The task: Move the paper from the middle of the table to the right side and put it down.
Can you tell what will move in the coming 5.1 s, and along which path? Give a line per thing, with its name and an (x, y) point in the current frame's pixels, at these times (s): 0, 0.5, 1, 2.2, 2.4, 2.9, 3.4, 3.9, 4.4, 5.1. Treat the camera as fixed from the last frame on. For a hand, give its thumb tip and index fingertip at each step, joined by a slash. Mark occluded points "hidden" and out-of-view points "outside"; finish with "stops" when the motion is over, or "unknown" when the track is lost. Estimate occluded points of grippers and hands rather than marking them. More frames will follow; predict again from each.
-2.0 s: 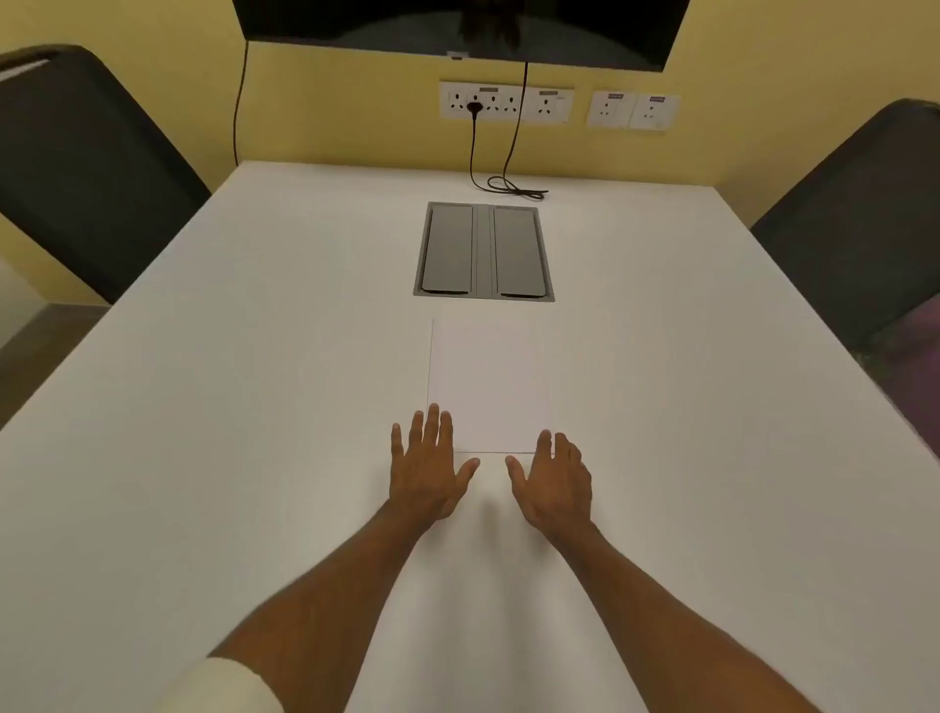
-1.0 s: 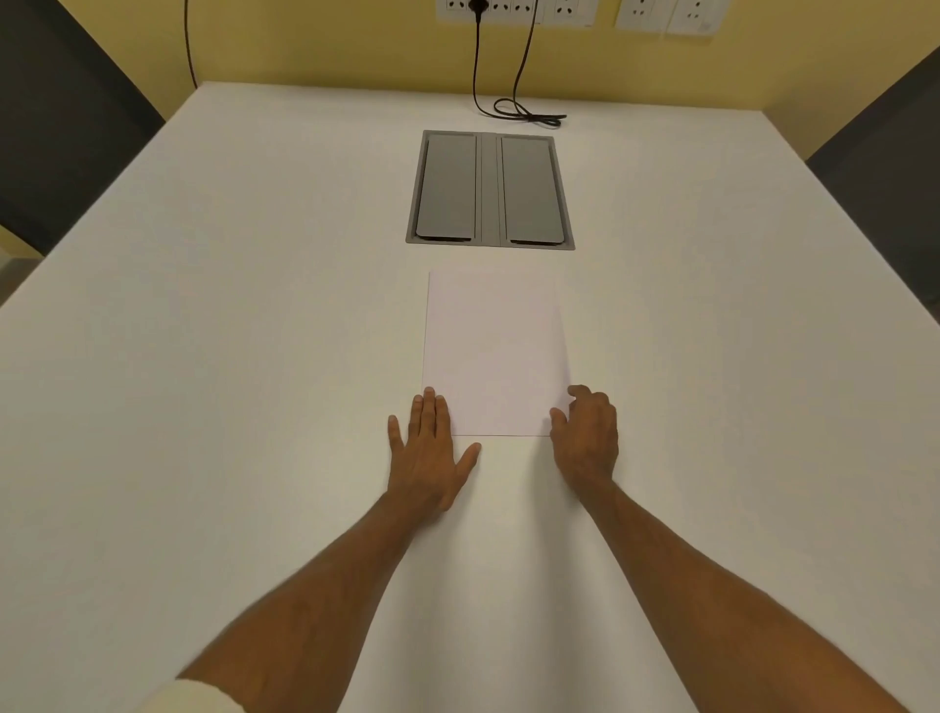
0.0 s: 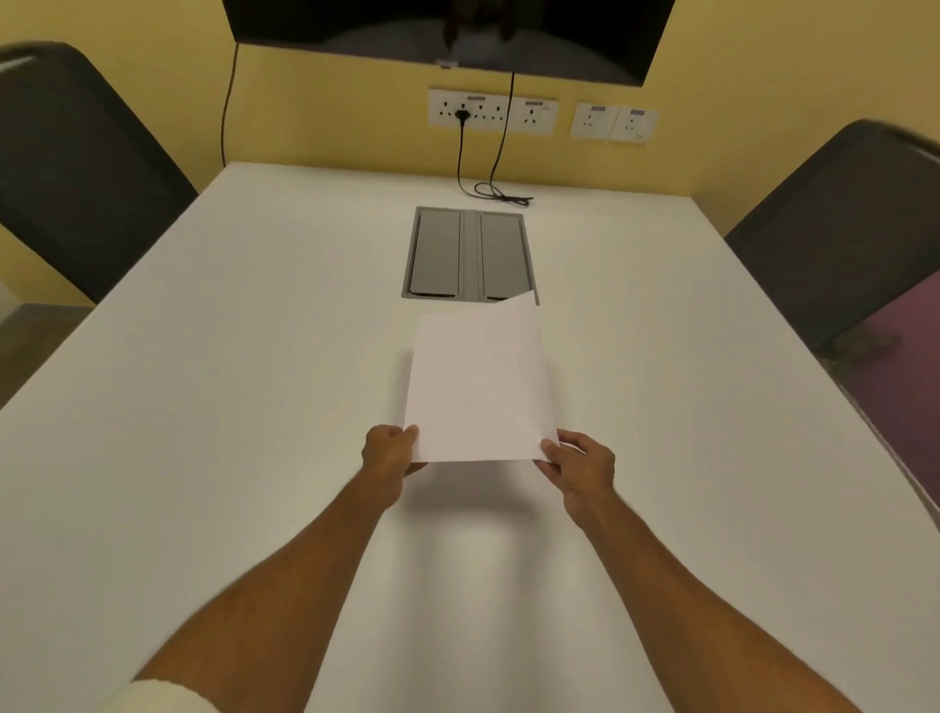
white paper sheet: (479, 382) (544, 446) (911, 684) hidden hidden outside outside outside outside (922, 127)
left hand: (414, 429)/(409, 432) (445, 488)/(451, 473) (678, 646)/(674, 617) outside outside outside outside outside outside outside/(927, 167)
right hand: (540, 448)/(550, 438) (625, 548)/(628, 532) outside unknown

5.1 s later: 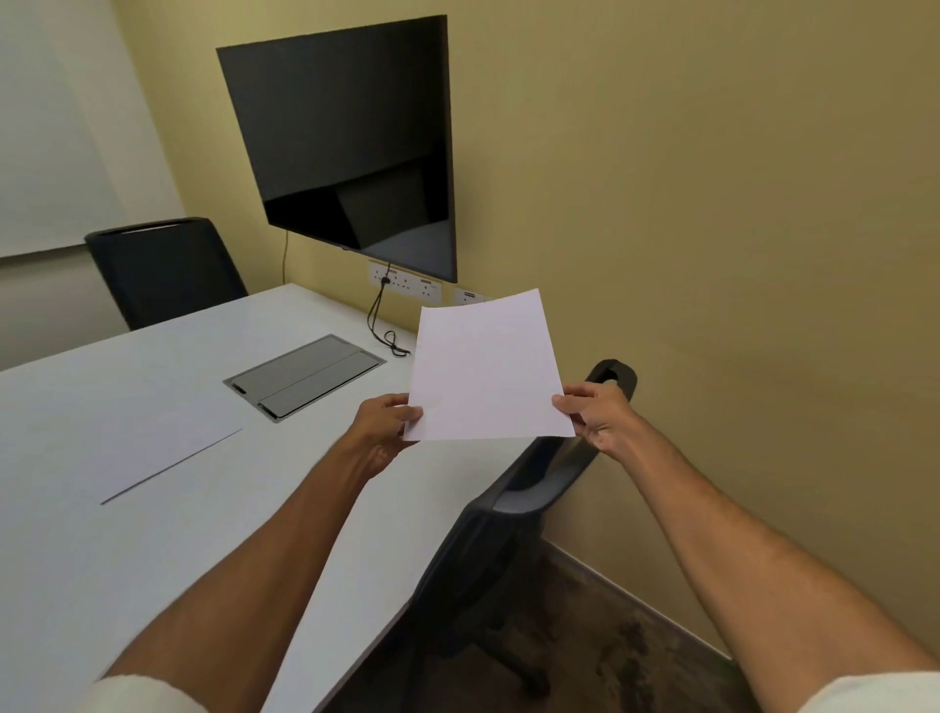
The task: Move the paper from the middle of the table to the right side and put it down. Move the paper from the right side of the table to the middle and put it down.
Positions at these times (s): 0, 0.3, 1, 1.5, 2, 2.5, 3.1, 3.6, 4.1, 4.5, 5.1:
white paper sheet: (486, 368) (449, 338) (398, 345) (393, 379) (395, 417) (398, 424) (400, 426) (399, 430) (408, 420) stops
left hand: (421, 417)/(422, 405) (398, 391)/(399, 383) (363, 409)/(358, 402) (361, 447)/(352, 443) (376, 483)/(369, 481) (382, 491)/(374, 488) (392, 488)/(362, 498) (400, 495)/(362, 486) (379, 468)/(340, 467) (356, 425)/(320, 424) (179, 528)/(99, 549)
right hand: (556, 407)/(559, 397) (507, 373)/(509, 366) (443, 372)/(440, 366) (430, 404)/(425, 399) (437, 439)/(432, 435) (440, 449)/(437, 447) (440, 447)/(442, 437) (440, 467)/(427, 447) (432, 435)/(428, 417) (394, 392)/(403, 389) (204, 486)/(221, 465)

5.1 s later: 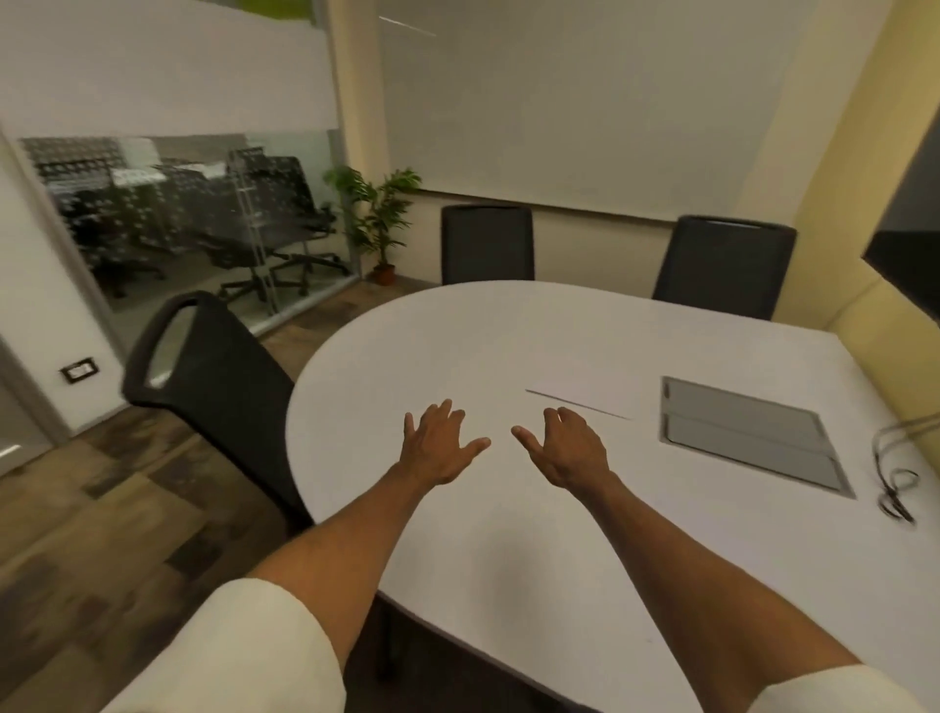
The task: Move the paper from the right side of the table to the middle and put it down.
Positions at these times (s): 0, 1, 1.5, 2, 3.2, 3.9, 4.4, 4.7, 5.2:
left hand: (487, 437)/(460, 408) (76, 354)/(55, 341) (70, 295)/(52, 287) (87, 273)/(78, 265) (265, 234)/(270, 225) (363, 242)/(378, 234) (416, 260)/(433, 254) (441, 269)/(460, 265) (473, 282)/(494, 280)
right hand: (518, 427)/(549, 427) (91, 345)/(137, 342) (79, 292)/(118, 291) (94, 274)/(129, 262) (266, 234)/(292, 231) (362, 244)/(383, 247) (415, 259)/(433, 265) (437, 267)/(453, 275) (467, 279)/(477, 290)

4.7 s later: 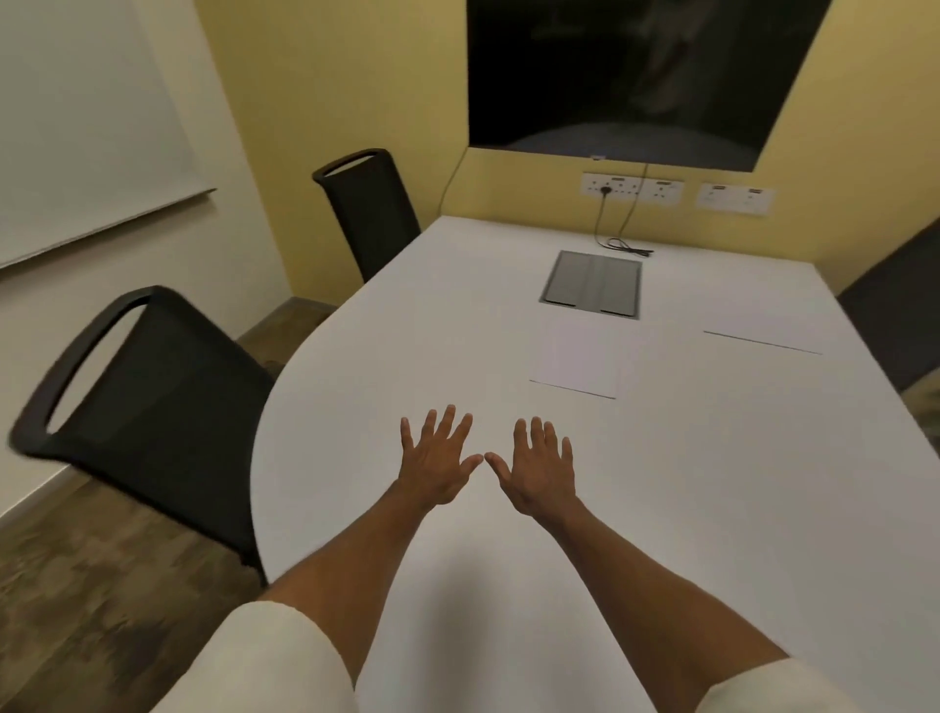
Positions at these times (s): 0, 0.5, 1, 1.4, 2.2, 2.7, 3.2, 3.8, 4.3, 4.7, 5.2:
white paper sheet: (579, 356) (579, 356) (579, 356) (579, 356) (579, 356) (577, 354) (578, 358) (574, 344) (585, 337) (629, 357) (756, 445)
left hand: (481, 448)/(467, 408) (515, 396)/(511, 364) (547, 372)/(540, 349) (553, 376)/(543, 356) (557, 385)/(542, 363) (557, 385)/(542, 363) (555, 385)/(542, 364) (538, 354)/(528, 344) (526, 344)/(533, 342) (556, 357)/(565, 353) (653, 434)/(665, 434)
right hand: (493, 448)/(526, 417) (527, 397)/(565, 382) (556, 370)/(588, 360) (568, 377)/(595, 371) (585, 381)/(610, 374) (608, 375)/(617, 366) (612, 383)/(615, 380) (607, 380)/(613, 377) (624, 378)/(629, 375) (669, 405)/(675, 407) (827, 535)/(834, 529)

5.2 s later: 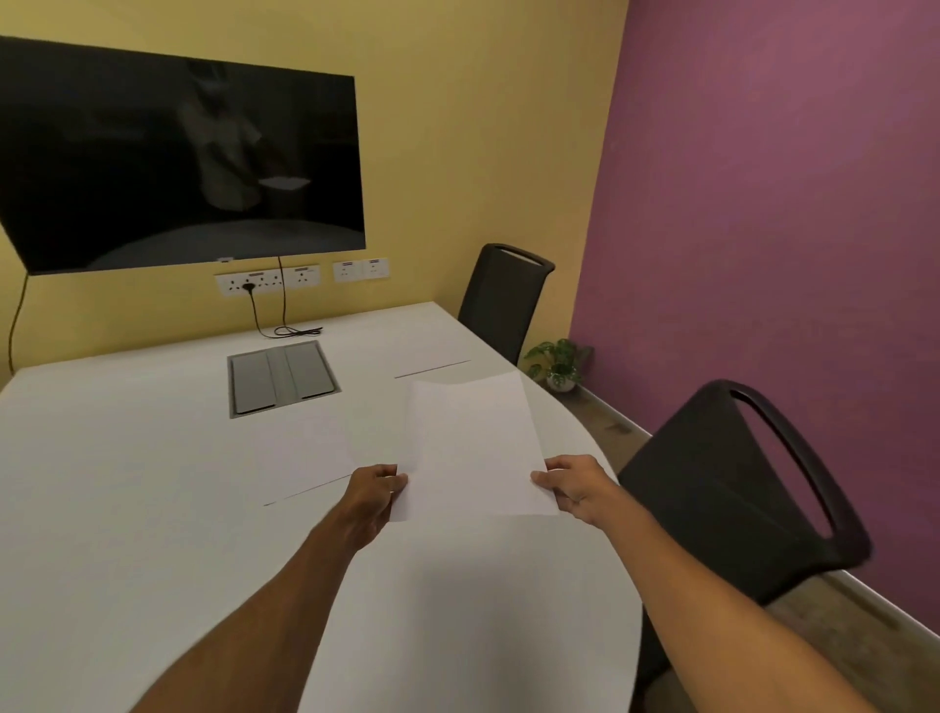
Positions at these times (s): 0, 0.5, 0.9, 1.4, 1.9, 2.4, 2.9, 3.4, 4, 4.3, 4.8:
white paper sheet: (473, 448) (652, 459) (693, 423) (613, 370) (546, 378) (511, 421) (486, 491) (489, 528) (494, 532) stops
left hand: (408, 486)/(415, 480) (580, 494)/(574, 486) (632, 457)/(626, 449) (580, 414)/(574, 406) (544, 424)/(537, 413) (544, 473)/(528, 466) (523, 542)/(504, 541) (523, 576)/(508, 577) (529, 571)/(520, 573) (534, 570)/(523, 578) (538, 563)/(497, 573)
right hand: (535, 482)/(536, 475) (735, 496)/(730, 490) (774, 446)/(763, 441) (673, 383)/(669, 377) (602, 378)/(596, 372) (567, 406)/(563, 399) (536, 463)/(532, 455) (536, 497)/(527, 492) (540, 502)/(535, 495) (540, 503)/(534, 491) (545, 513)/(516, 495)

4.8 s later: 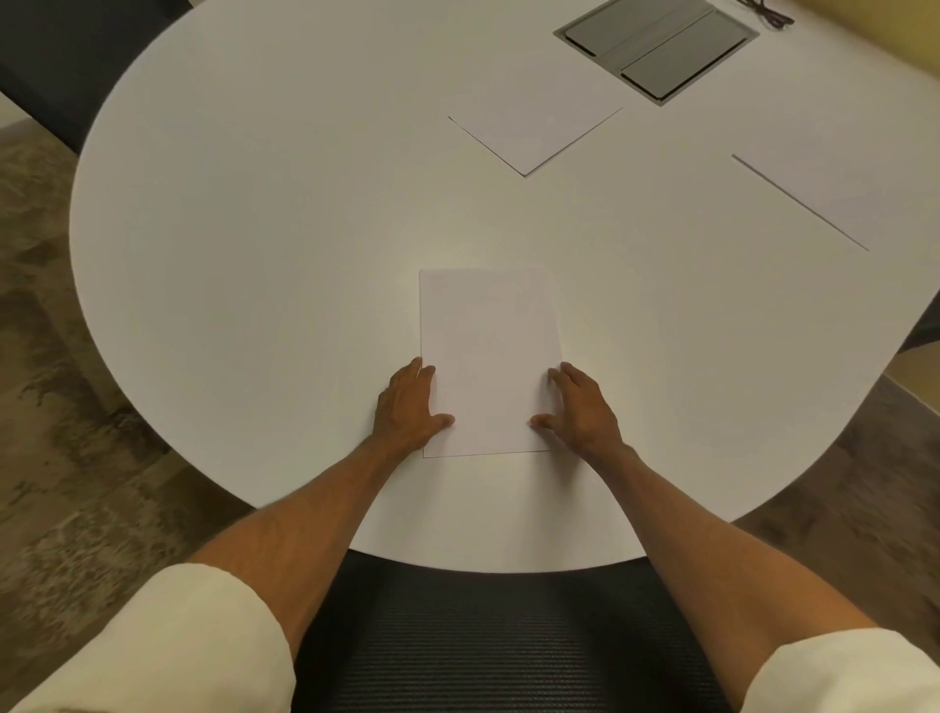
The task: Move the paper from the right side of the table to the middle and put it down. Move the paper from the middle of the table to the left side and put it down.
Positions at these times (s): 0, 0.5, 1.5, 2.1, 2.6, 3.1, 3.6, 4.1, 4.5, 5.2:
left hand: (449, 414)/(424, 363) (441, 413)/(423, 362) (448, 340)/(405, 281) (273, 332)/(213, 253) outside outside (31, 68)/(11, 11) (208, 6)/outside outside (375, 28)/outside
right hand: (535, 420)/(556, 374) (534, 426)/(554, 380) (591, 333)/(639, 299) (382, 284)/(461, 207) outside/(59, 154) outside (36, 59)/(125, 20) (215, 2)/outside outside (386, 24)/(453, 27)

